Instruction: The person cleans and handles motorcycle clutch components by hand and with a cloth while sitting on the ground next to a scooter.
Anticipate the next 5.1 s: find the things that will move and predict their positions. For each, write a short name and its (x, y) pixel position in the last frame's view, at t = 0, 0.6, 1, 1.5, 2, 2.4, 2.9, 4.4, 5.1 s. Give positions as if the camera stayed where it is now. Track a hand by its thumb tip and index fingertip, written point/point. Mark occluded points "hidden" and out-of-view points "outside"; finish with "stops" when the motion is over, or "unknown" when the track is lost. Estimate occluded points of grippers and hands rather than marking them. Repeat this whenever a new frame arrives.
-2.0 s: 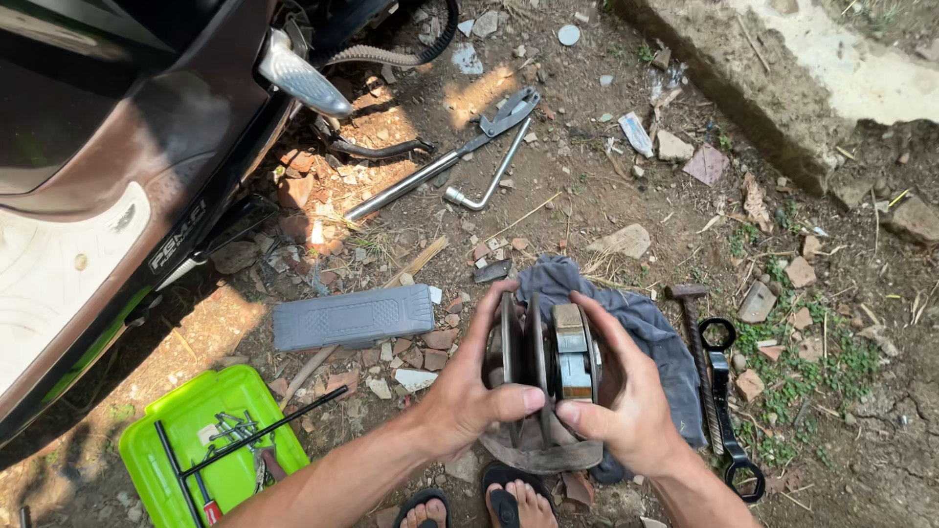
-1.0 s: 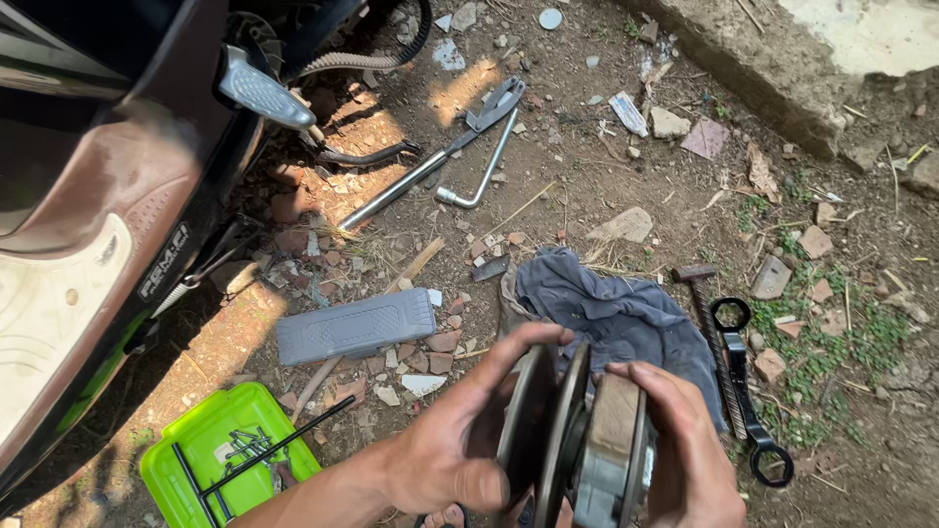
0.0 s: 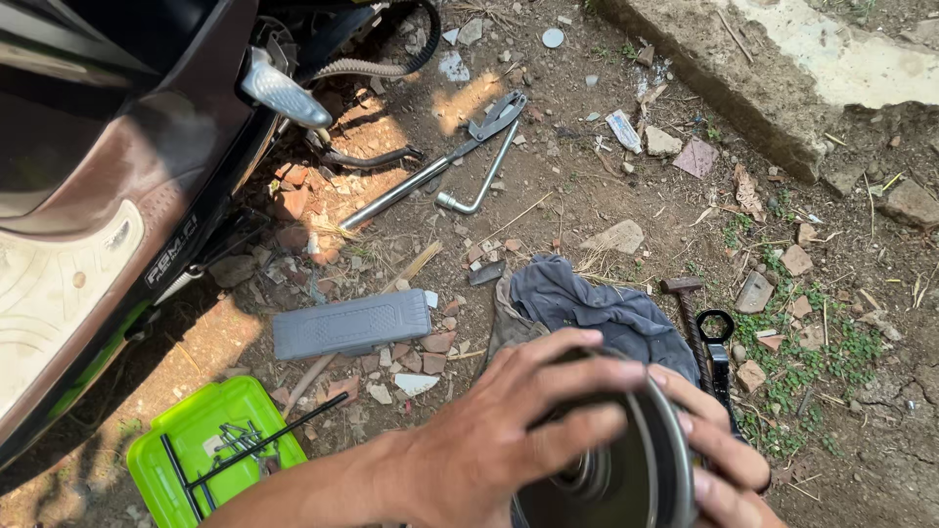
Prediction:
metal clutch and pulley assembly: (605, 455) (635, 389) (533, 385) outside outside outside outside (492, 448) (492, 448)
left hand: outside/(600, 433) (561, 526)/(564, 328) (510, 515)/(501, 337) (256, 517)/(339, 456) outside/(223, 496) outside/(275, 494) outside/(356, 469) (22, 356)/outside (9, 496)/outside
right hand: (658, 458)/(696, 439) (656, 404)/(615, 379) (600, 393)/(558, 362) (361, 466)/(349, 422) (342, 452)/(338, 442) (376, 441)/(382, 453) outside/(317, 476) (370, 414)/(343, 353) (238, 468)/(236, 380)

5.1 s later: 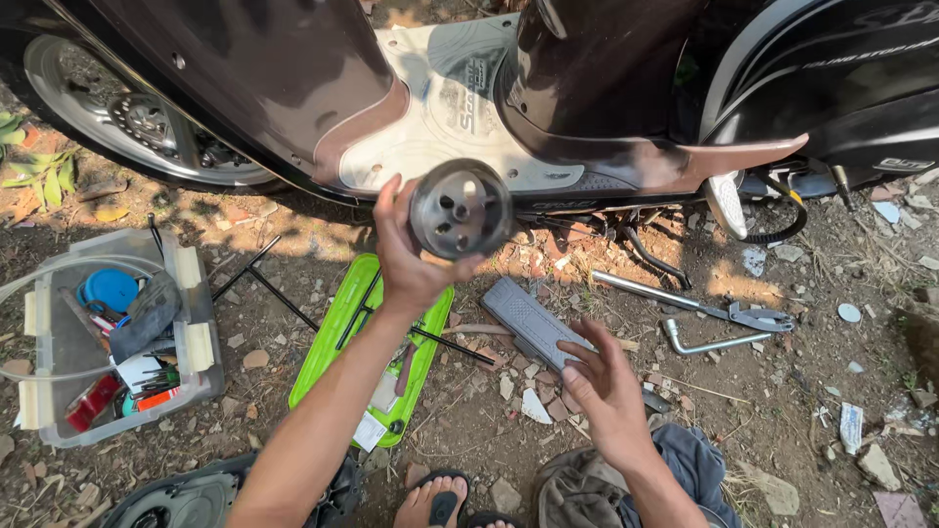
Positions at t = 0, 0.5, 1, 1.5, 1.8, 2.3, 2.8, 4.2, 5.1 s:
dark steel clutch bell: (461, 211) (539, 393) (579, 442) (526, 419) (544, 415) (565, 430) (546, 441) (517, 458) (519, 442)
small gray sandpaper piece: (656, 402) (656, 402) (656, 402) (656, 402) (656, 402) (656, 402) (656, 402) (655, 409) (633, 438)
left hand: (481, 260)/(396, 179) (541, 453)/(476, 406) outside (542, 520)/(516, 361) (533, 461)/(527, 354) (556, 502)/(564, 379) (528, 448)/(537, 399) (507, 447)/(510, 421) (493, 440)/(513, 417)
right hand: (562, 368)/(585, 317) (621, 457)/(614, 381) (624, 448)/(613, 394) (568, 451)/(548, 432) (586, 451)/(570, 405) (573, 510)/(551, 465) (569, 481)/(535, 439) (678, 416)/(648, 406) (632, 456)/(635, 444)

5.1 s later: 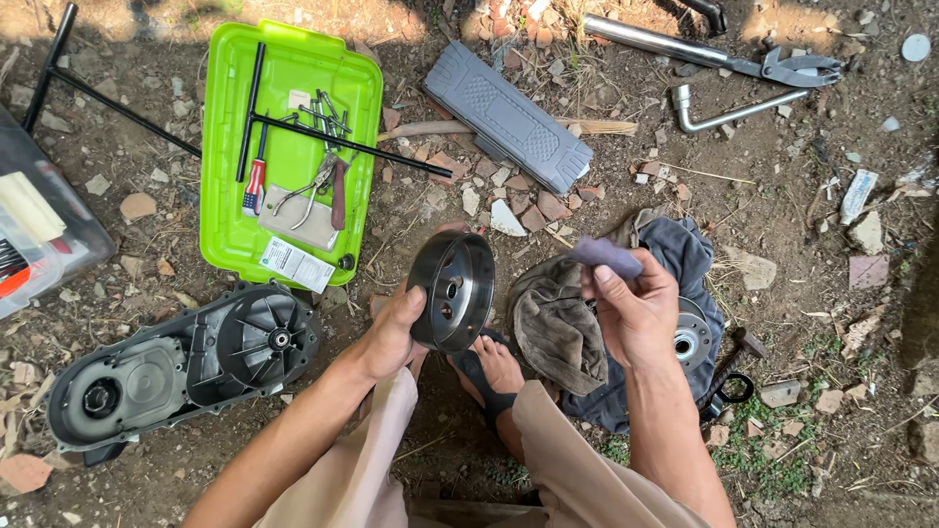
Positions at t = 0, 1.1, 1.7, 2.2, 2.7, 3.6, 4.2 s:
dark steel clutch bell: (450, 290) (468, 290) (472, 292) (462, 284) (469, 284) (465, 278) (449, 308)
small gray sandpaper piece: (606, 258) hidden hidden hidden hidden (564, 313) (761, 378)
left hand: (414, 293)/(452, 243) (462, 346)/(493, 217) (478, 311)/(495, 213) (452, 237)/(488, 251) (457, 230)/(484, 270) (444, 215)/(492, 275) (421, 300)/(461, 294)
right hand: (602, 277)/(608, 262) (586, 282)/(575, 276) (529, 306)/(504, 281) (512, 404)/(468, 339) (531, 320)/(486, 291) (557, 321)/(543, 284) (722, 347)/(751, 333)

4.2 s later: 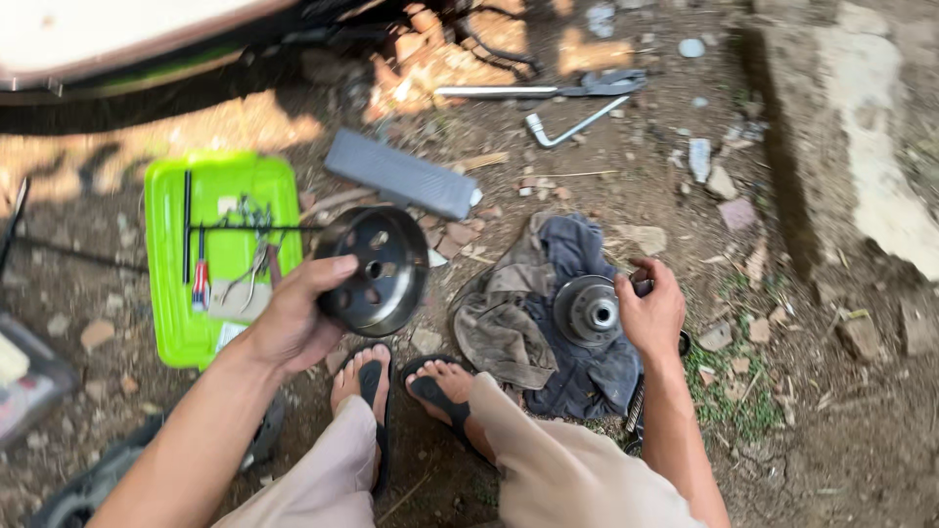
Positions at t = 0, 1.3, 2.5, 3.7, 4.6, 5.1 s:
dark steel clutch bell: (373, 270) (503, 391) (415, 242) (411, 258) stops
small gray sandpaper piece: (641, 285) (635, 335) hidden hidden hidden hidden
left hand: (347, 263)/(381, 262) (565, 380)/(568, 241) (422, 196)/(445, 243) (420, 216)/(431, 244) (425, 219)/(442, 244) (426, 219)/(439, 254)
right hand: (619, 281)/(636, 264) (616, 354)/(679, 275) (464, 299)/(451, 289) (446, 320)/(420, 298) (469, 301)/(443, 296) (476, 313)/(447, 297)

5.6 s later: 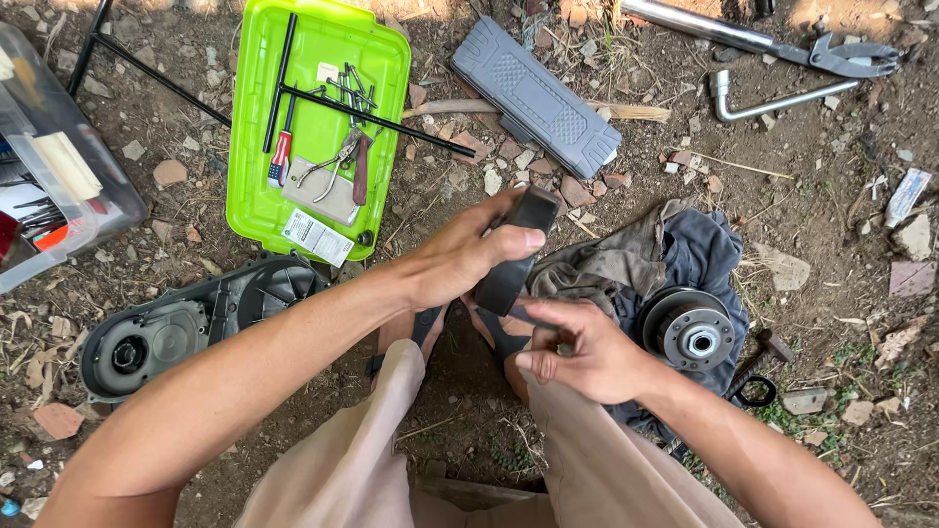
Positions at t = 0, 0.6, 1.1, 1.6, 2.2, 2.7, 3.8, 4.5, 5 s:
dark steel clutch bell: (515, 252) (517, 267) (490, 279) (527, 255) (499, 248) (505, 255) (504, 253) (493, 252) (507, 234)
small gray sandpaper piece: hidden (555, 309) (539, 269) hidden hidden hidden hidden (491, 295) (542, 261)
left hand: (530, 245)/(541, 219) (505, 335)/(536, 234) (483, 217)/(520, 270) (535, 369)/(560, 230) (505, 254)/(527, 182) (510, 283)/(538, 188) (509, 284)/(535, 199) (500, 284)/(527, 197) (491, 195)/(525, 239)
right hand: (520, 365)/(507, 316) (558, 360)/(524, 329) (539, 301)/(515, 286) (518, 316)/(525, 300) (524, 310)/(493, 286) (513, 338)/(493, 307) (544, 304)/(518, 274) (490, 363)/(479, 303) (531, 291)/(511, 269)

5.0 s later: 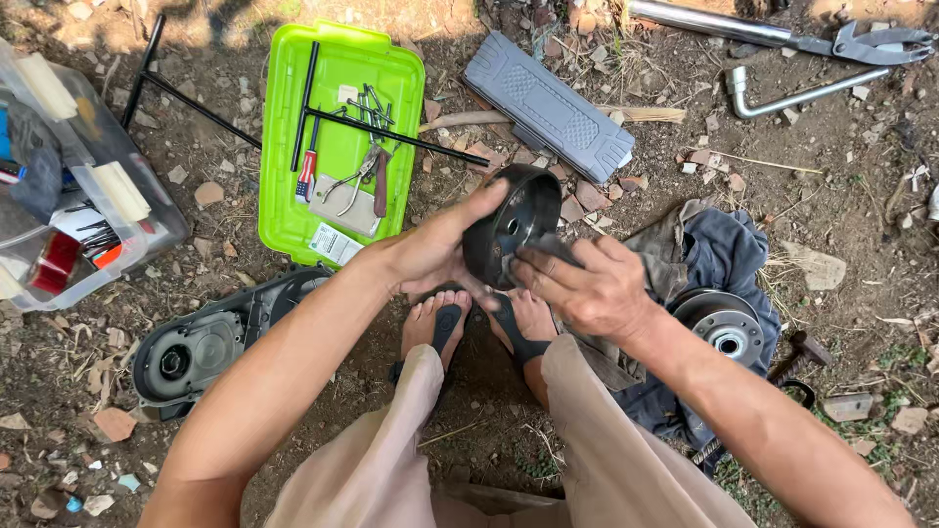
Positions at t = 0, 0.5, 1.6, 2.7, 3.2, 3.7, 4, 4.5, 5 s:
dark steel clutch bell: (512, 226) (492, 253) (507, 249) (519, 243) (511, 242) (507, 245) (504, 244) (505, 244) (501, 236)
small gray sandpaper piece: (549, 251) hidden hidden hidden hidden hidden (550, 235) (545, 234) (540, 232)
left hand: (493, 187)/(531, 230) (505, 297)/(502, 201) (512, 283)/(537, 197) (521, 273)/(547, 188) (513, 270)/(540, 183) (516, 262)/(541, 183) (515, 228)/(537, 190) (537, 328)/(500, 190) (517, 276)/(518, 177)
right hand: (540, 281)/(518, 260) (500, 325)/(511, 328) (561, 288)/(543, 264) (522, 341)/(502, 303) (517, 358)/(494, 306) (512, 348)/(494, 299) (557, 266)/(524, 249) (517, 308)/(518, 301) (557, 284)/(523, 256)

